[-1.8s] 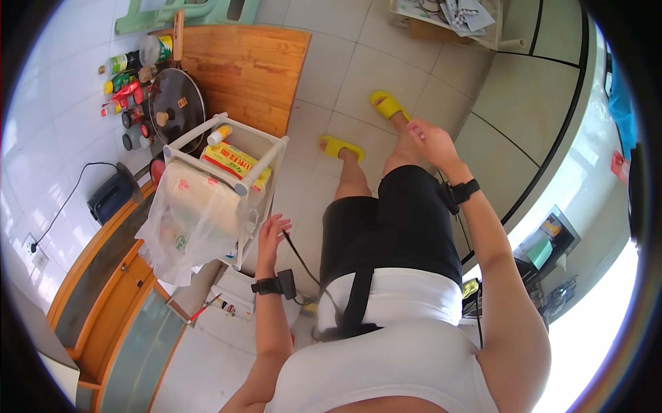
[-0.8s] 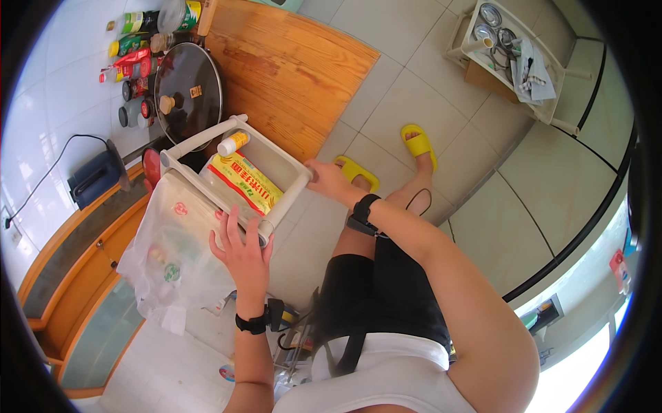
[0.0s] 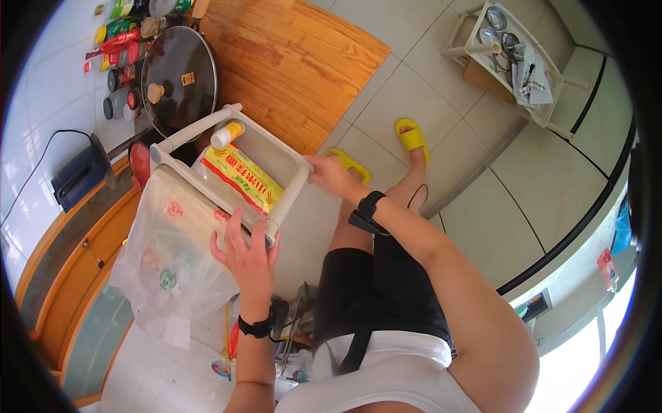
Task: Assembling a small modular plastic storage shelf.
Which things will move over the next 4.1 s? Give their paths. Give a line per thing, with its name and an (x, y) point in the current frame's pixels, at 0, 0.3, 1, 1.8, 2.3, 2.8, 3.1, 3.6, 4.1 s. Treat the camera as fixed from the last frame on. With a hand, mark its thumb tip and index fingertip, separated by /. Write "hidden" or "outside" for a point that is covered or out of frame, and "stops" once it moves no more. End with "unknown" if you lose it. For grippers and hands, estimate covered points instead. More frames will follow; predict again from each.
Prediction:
cream plastic shelf tray with cans and cloth: (512, 62) (512, 62) (512, 62) (512, 62) (512, 62) (524, 63) (522, 65) (526, 80) (527, 80)
left hand: (273, 236)/(262, 224) (272, 234)/(261, 222) (279, 242)/(245, 213) (431, 162)/(423, 120) (471, 47)/(457, 32) (467, 60)/(449, 58) (448, 61)/(438, 59) (450, 72)/(439, 68) (436, 65)/(422, 58)
right hand: (309, 175)/(302, 160) (310, 174)/(302, 161) (404, 144)/(411, 128) (553, 204)/(554, 200) (554, 180)/(562, 172) (550, 131)/(550, 134) (542, 138)/(541, 139) (526, 162)/(527, 161) (521, 163)/(522, 163)

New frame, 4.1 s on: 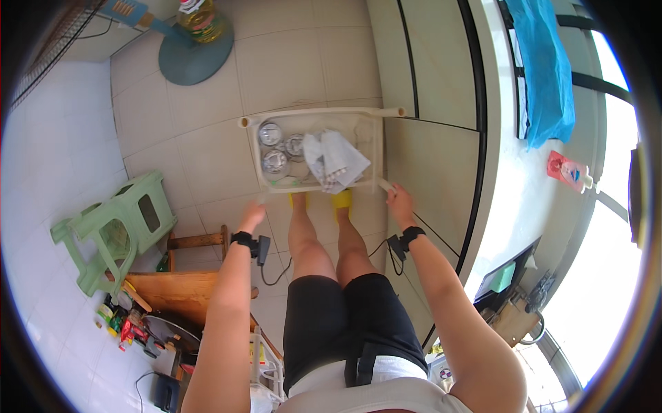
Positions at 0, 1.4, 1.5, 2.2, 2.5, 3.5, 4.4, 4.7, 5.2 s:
cream plastic shelf tray with cans and cloth: (317, 151) (355, 242) stops
left hand: (265, 201)/(257, 200) (196, 257)/(197, 248) (193, 264)/(193, 255) (192, 317)/(192, 313) (193, 300)/(192, 293) (171, 336)/(160, 330) (138, 406)/(127, 396) unknown
right hand: (390, 188)/(393, 182) (441, 229)/(446, 218) (439, 229)/(444, 218) (430, 223)/(435, 211) (422, 220)/(426, 207) (423, 197)/(428, 181) (428, 241)/(426, 236) (435, 379)/(429, 379) unknown

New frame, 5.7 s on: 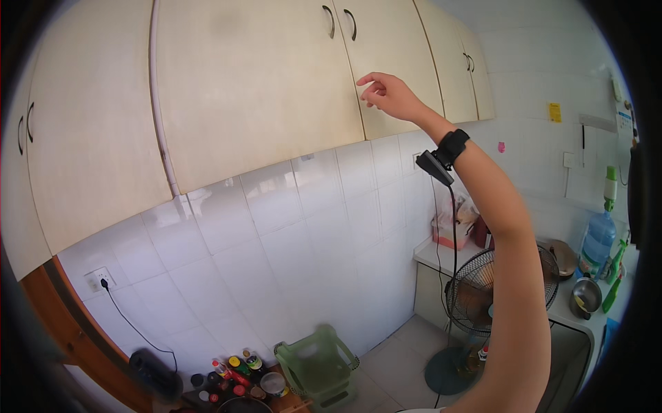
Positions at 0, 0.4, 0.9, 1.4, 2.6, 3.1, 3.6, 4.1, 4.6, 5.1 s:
cream cabinet door with dark handle: (253, 88) (251, 87) (263, 100) (287, 90) (109, 40) (91, 128) stops
cream cabinet door with dark handle: (391, 57) (391, 57) (391, 57) (391, 57) (391, 57) (391, 57) (401, 77) (470, 85) (481, 77) (493, 85)
right hand: (371, 94)/(362, 88) (334, 42)/(334, 31) (340, 13)/(340, 14) outside unknown

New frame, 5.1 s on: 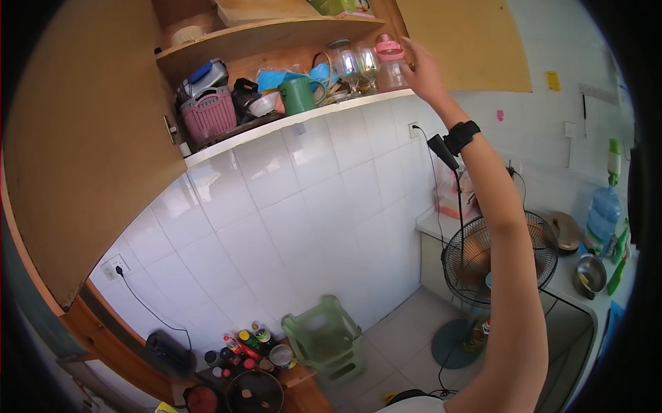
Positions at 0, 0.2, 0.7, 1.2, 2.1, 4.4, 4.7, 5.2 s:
long blue and white fabric strip: (274, 78) (274, 78) (280, 78) (310, 50) (383, 52) (323, 395) (332, 384) (365, 361)
left hand: outside outside outside outside outside (316, 390)/(316, 386) (322, 392)/(321, 386) outside
right hand: (406, 61)/(405, 37) (360, 68)/(351, 45) (322, 77)/(323, 75) (343, 44)/(339, 43) (449, 56)/(453, 49) (355, 361)/(346, 356) (368, 327)/(359, 324) (414, 280)/(408, 274)

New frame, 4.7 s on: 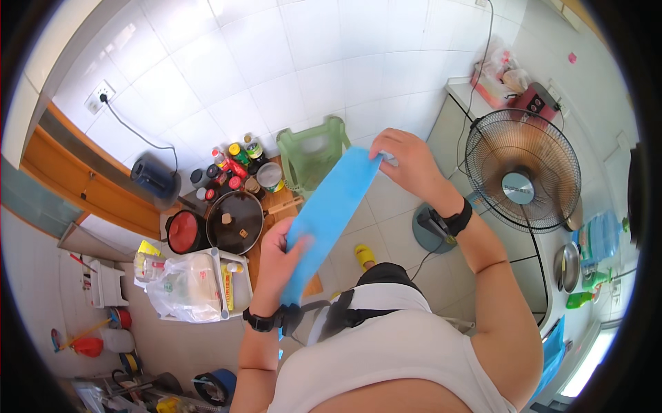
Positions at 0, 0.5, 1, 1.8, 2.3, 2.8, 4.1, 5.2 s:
long blue and white fabric strip: (323, 222) (366, 203) hidden hidden hidden hidden (289, 265) (219, 283)
left hand: (310, 232)/(309, 222) (306, 273)/(305, 258) (264, 269)/(257, 261) (256, 263)/(242, 262) (277, 261)/(270, 259) (283, 271)/(275, 266) (321, 293)/(305, 267) (280, 323)/(266, 314)
right hand: (384, 158)/(377, 150) (449, 127)/(445, 117) (538, 31)/(537, 29) outside outside unknown

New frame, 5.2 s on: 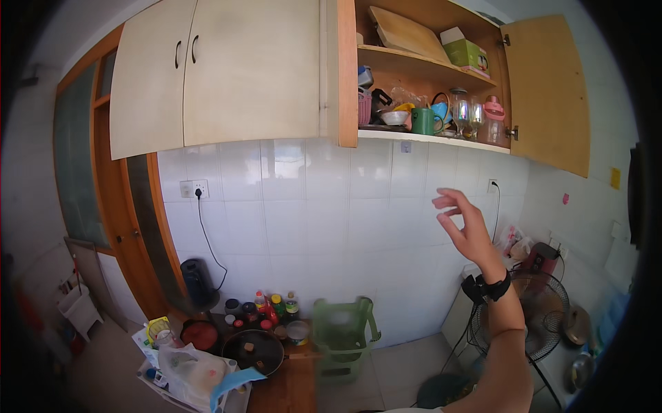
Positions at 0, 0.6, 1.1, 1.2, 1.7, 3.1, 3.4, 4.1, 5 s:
cream cabinet door with dark handle: (341, 72) (346, 68) (402, 91) (396, 89) (372, 84) (372, 84) hidden hidden hidden
long blue and white fabric strip: (233, 384) hidden hidden hidden hidden outside outside outside (306, 338)
long blue and white fabric strip: hidden hidden hidden hidden hidden hidden (289, 397) outside (274, 322)
left hand: outside outside outside/(269, 401) (281, 412)/(273, 398) (292, 405)/(280, 392) outside outside/(281, 400) outside/(286, 412) outside
right hand: (441, 224)/(443, 199) (341, 150)/(338, 107) (473, 145)/(478, 130) (473, 145)/(477, 133) (518, 174)/(531, 172) (483, 178)/(489, 168) (384, 287)/(375, 275) outside/(274, 411) (304, 299)/(309, 293)

